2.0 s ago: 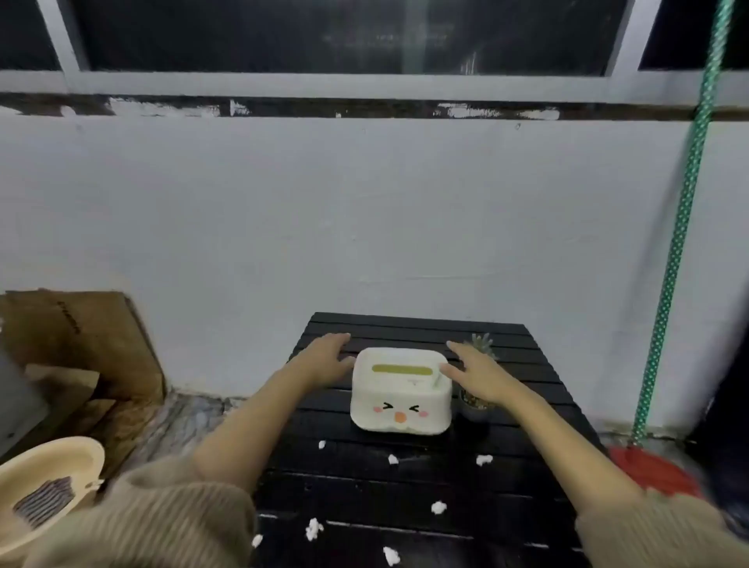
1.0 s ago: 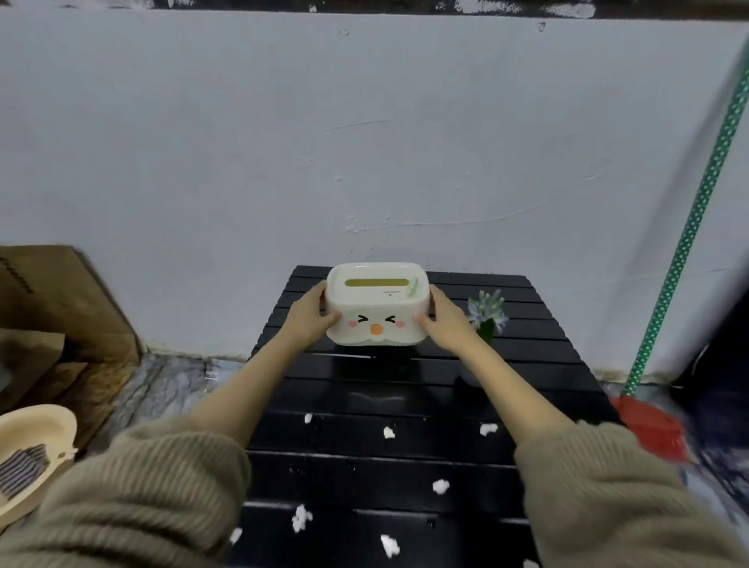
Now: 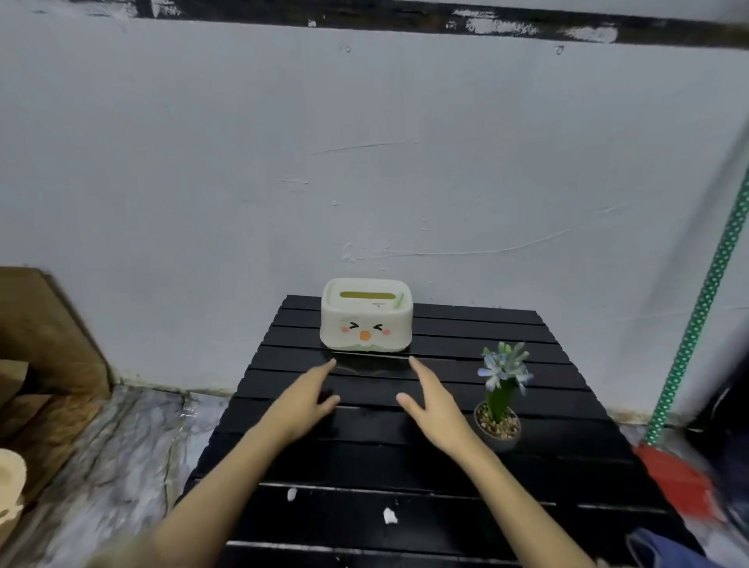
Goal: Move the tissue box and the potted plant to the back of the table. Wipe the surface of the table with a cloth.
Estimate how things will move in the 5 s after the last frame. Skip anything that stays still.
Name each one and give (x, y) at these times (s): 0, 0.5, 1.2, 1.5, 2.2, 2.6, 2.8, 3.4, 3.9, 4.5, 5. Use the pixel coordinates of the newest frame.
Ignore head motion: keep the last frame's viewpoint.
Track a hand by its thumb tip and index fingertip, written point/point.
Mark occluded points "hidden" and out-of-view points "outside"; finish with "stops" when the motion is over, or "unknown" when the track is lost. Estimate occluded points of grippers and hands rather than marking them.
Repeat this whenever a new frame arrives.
small potted plant with blue flowers: (500, 401) (500, 401) (491, 395) (465, 338) (444, 310) stops
blue cloth: (665, 552) (665, 552) (665, 552) (665, 552) (665, 552) (665, 552) (665, 552) (645, 567) outside outside outside
white paper scrap: (390, 515) (390, 515) (390, 515) (390, 515) (390, 515) (390, 515) (390, 515) (390, 515) (366, 536) stops
white paper scrap: (526, 520) (526, 520) (526, 520) (526, 520) (526, 520) (526, 520) (526, 520) (526, 520) outside outside outside
left hand: (339, 395)/(334, 355) (350, 412)/(347, 380) (348, 412)/(346, 382) (348, 412)/(346, 382) (348, 411)/(345, 379) (364, 420)/(358, 382) (364, 431)/(359, 389) (310, 495)/(306, 441) outside/(205, 528) outside/(211, 527) outside/(211, 527)
right hand: (396, 392)/(409, 352) (495, 517)/(502, 446) (476, 444)/(491, 396) (450, 379)/(470, 342) (441, 354)/(463, 319) (524, 440)/(541, 392) (617, 516)/(637, 463) (622, 536)/(630, 504) outside/(381, 532) outside/(591, 553) outside

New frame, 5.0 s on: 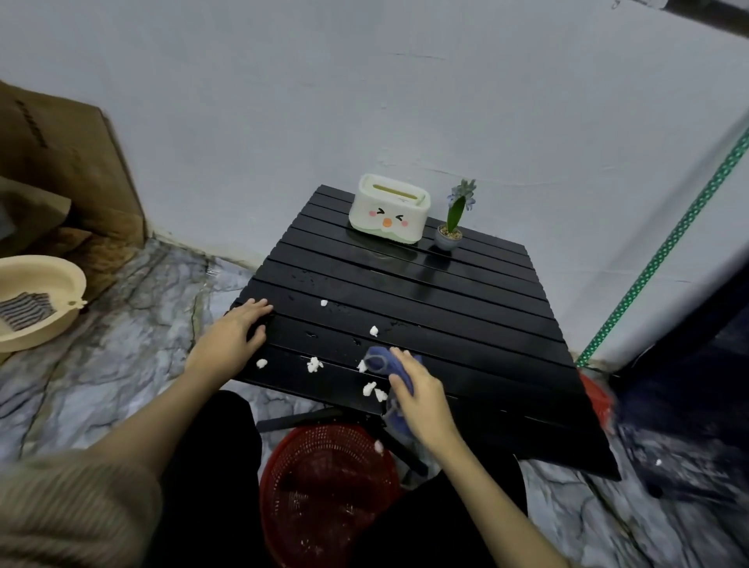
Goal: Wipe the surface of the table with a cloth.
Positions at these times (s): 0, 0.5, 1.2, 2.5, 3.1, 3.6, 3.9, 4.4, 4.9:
blue cloth: (392, 377) (397, 318) (376, 346) (335, 338) (298, 358) (414, 337) (423, 311) (307, 259) (335, 280)
white paper scrap: (261, 363) (261, 363) (261, 363) (261, 363) (297, 390) hidden hidden hidden hidden
left hand: (262, 327)/(271, 304) (263, 326)/(272, 305) (263, 326)/(271, 303) (261, 322)/(271, 297) (244, 304)/(255, 286) (254, 326)/(267, 304) (252, 319)/(262, 295) stops
right hand: (392, 372)/(394, 344) (399, 318)/(394, 298) (373, 348)/(361, 319) (334, 353)/(315, 324) (301, 367)/(274, 355) (406, 333)/(393, 309) (425, 317)/(435, 303) (306, 262)/(310, 255) (340, 282)/(346, 269)

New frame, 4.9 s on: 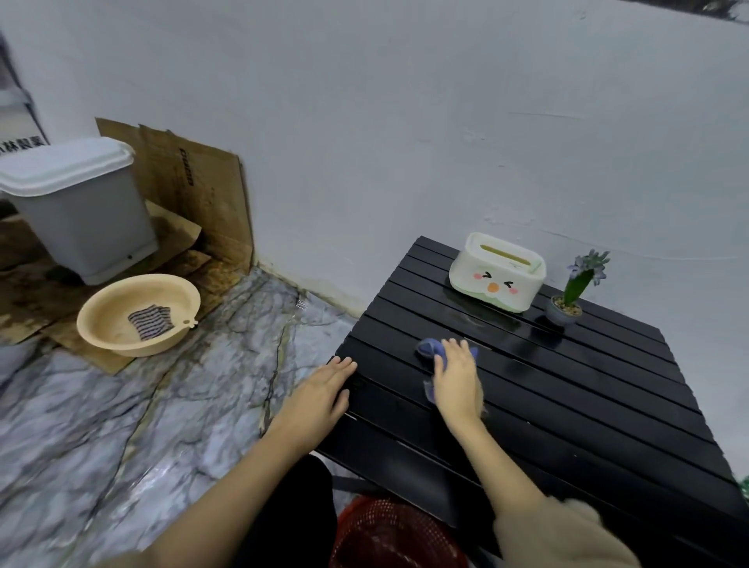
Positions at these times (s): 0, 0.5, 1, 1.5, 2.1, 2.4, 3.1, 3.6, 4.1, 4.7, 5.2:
blue cloth: (442, 362) (417, 439) (347, 450) (359, 360) (393, 368) (386, 467) (473, 436) (529, 419) (621, 483) outside (582, 488)
left hand: (348, 386)/(357, 355) (333, 352)/(341, 323) (319, 345)/(325, 314) (313, 348)/(322, 319) (331, 358)/(342, 325) (348, 373)/(358, 343) (401, 403)/(408, 371) stops
right hand: (440, 354)/(446, 338) (410, 426)/(406, 393) (337, 446)/(332, 411) (348, 355)/(349, 338) (388, 364)/(390, 345) (373, 462)/(373, 423) (466, 428)/(467, 399) (523, 414)/(528, 394) (621, 475)/(629, 455) outside/(703, 541) (574, 486)/(570, 451)

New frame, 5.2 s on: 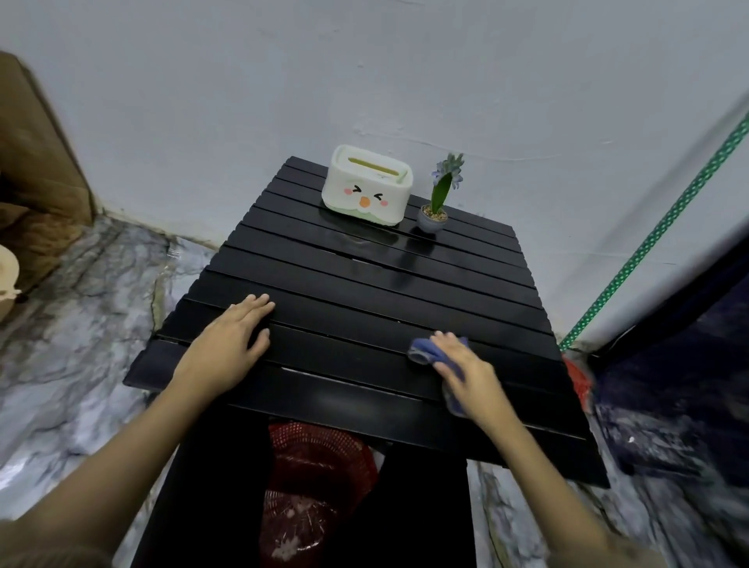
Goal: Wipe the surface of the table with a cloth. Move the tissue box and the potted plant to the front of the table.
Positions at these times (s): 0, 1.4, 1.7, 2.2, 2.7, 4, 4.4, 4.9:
blue cloth: (441, 364) (416, 337) (351, 290) (330, 310) (290, 346) (568, 376) stops
left hand: (268, 328)/(273, 298) (266, 319)/(273, 286) (237, 273)/(248, 243) (215, 263)/(225, 232) (192, 263)/(201, 230) (277, 282)/(283, 255) (320, 200)/(318, 178) (345, 196)/(338, 170)
right hand: (435, 364)/(433, 337) (410, 343)/(408, 319) (349, 288)/(354, 269) (330, 308)/(331, 285) (298, 341)/(292, 312) (520, 370)/(530, 348) (406, 230)/(424, 204) (385, 212)/(409, 186)

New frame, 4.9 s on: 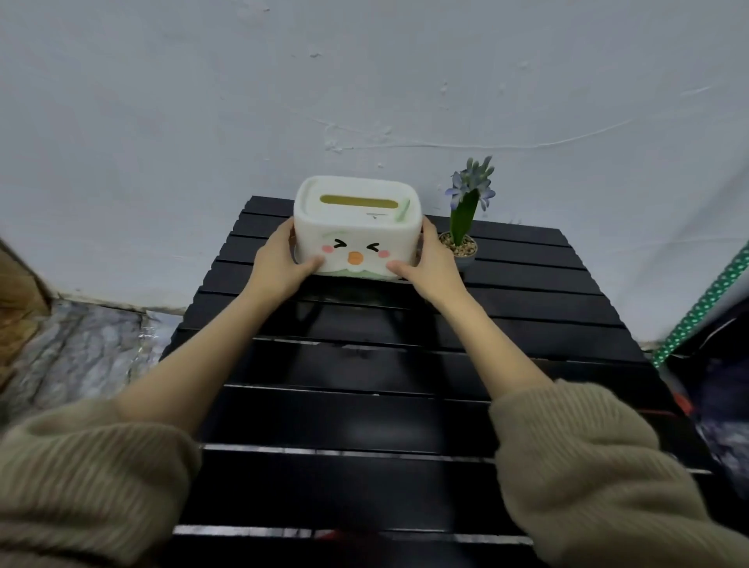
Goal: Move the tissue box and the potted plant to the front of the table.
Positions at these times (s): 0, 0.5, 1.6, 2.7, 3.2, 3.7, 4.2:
white tissue box with cartoon face: (357, 228) (390, 311) (395, 347) stops
small potted plant with blue flowers: (462, 219) (462, 219) (462, 219) (552, 329) (564, 345) stops
left hand: (324, 253)/(309, 217) (365, 355)/(328, 306) (289, 396)/(296, 348) (290, 395)/(299, 355) (292, 398)/(294, 353) (333, 410)/(313, 330) (331, 388)/(322, 317)
right hand: (387, 263)/(415, 217) (425, 354)/(455, 273) (461, 285)/(495, 245) (518, 385)/(548, 332) (547, 418)/(586, 346) (445, 393)/(471, 304) (447, 409)/(486, 327)

